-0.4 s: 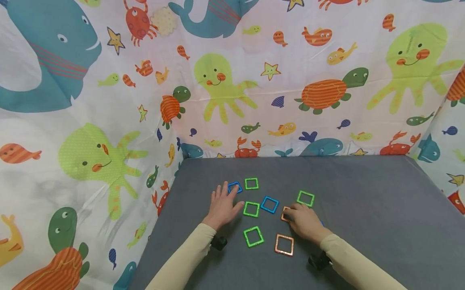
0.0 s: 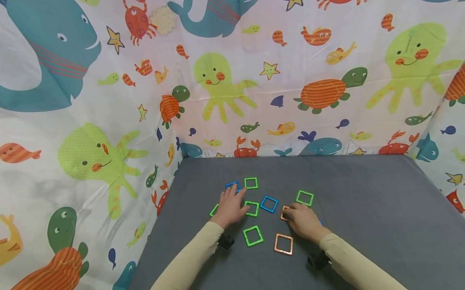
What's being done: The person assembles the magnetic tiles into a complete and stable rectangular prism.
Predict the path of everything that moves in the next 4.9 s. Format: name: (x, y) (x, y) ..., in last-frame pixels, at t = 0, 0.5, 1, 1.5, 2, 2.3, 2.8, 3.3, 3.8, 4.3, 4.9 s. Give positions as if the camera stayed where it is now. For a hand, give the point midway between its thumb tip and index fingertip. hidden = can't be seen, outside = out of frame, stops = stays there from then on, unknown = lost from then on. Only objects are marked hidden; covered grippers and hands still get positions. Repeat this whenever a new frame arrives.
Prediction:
left hand: (249, 196) (271, 199) (273, 203) (276, 204) (276, 207) (277, 210) (277, 211) (277, 211) (277, 211) (277, 212) (269, 204)

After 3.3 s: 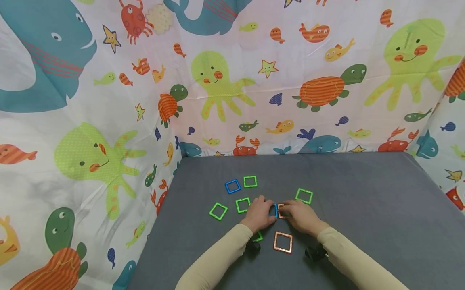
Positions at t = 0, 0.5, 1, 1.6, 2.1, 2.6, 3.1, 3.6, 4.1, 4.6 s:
green square magnetic tile: (243, 205) (243, 205) (243, 205) (243, 205) (246, 206) (246, 206) (247, 206) (247, 205) (255, 203) (261, 205)
left hand: (276, 210) (276, 210) (276, 210) (268, 202) (253, 203) (252, 205) (252, 206) (253, 207) (258, 204) (264, 205)

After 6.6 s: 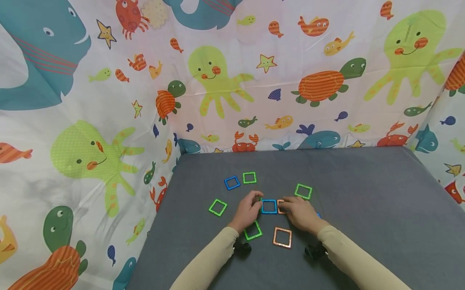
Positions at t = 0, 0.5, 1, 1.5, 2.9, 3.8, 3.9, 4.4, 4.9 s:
right hand: (283, 208) (283, 208) (283, 208) (289, 197) (299, 193) (299, 193) (299, 193) (299, 189) (306, 183)

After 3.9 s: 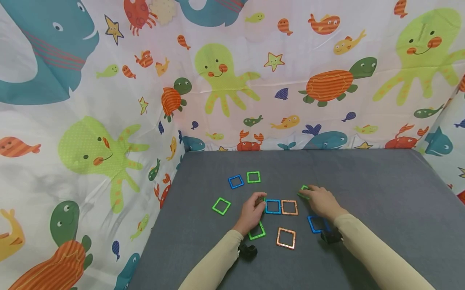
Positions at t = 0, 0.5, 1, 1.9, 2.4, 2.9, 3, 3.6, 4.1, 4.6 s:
green square magnetic tile: (306, 191) (304, 191) (309, 186) (287, 187) (277, 191) (273, 194) stops
right hand: (304, 194) (304, 190) (312, 184) (290, 184) (279, 187) (274, 190) (274, 190) (273, 190) (273, 190) (283, 191)

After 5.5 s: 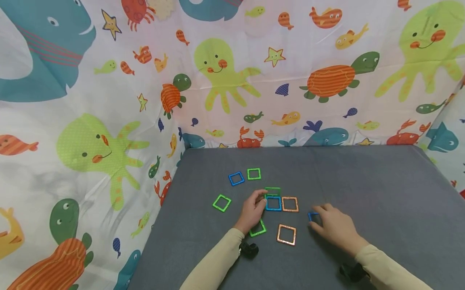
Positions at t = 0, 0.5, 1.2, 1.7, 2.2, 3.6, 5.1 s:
blue square magnetic tile: (315, 218) (314, 220) (314, 220) (314, 217) (322, 209) (304, 187) (290, 192)
right hand: (311, 215) (310, 221) (311, 219) (313, 216) (320, 208) (309, 182) (294, 187)

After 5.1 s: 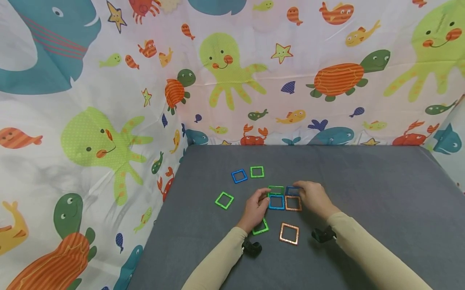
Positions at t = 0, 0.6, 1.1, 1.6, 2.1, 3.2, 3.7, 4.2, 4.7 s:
left hand: (271, 192) (271, 193) (271, 192) (271, 192) (271, 193) (271, 193) (269, 190) (262, 174) (263, 172)
right hand: (298, 186) (296, 187) (297, 187) (299, 186) (301, 187) (297, 209) stops

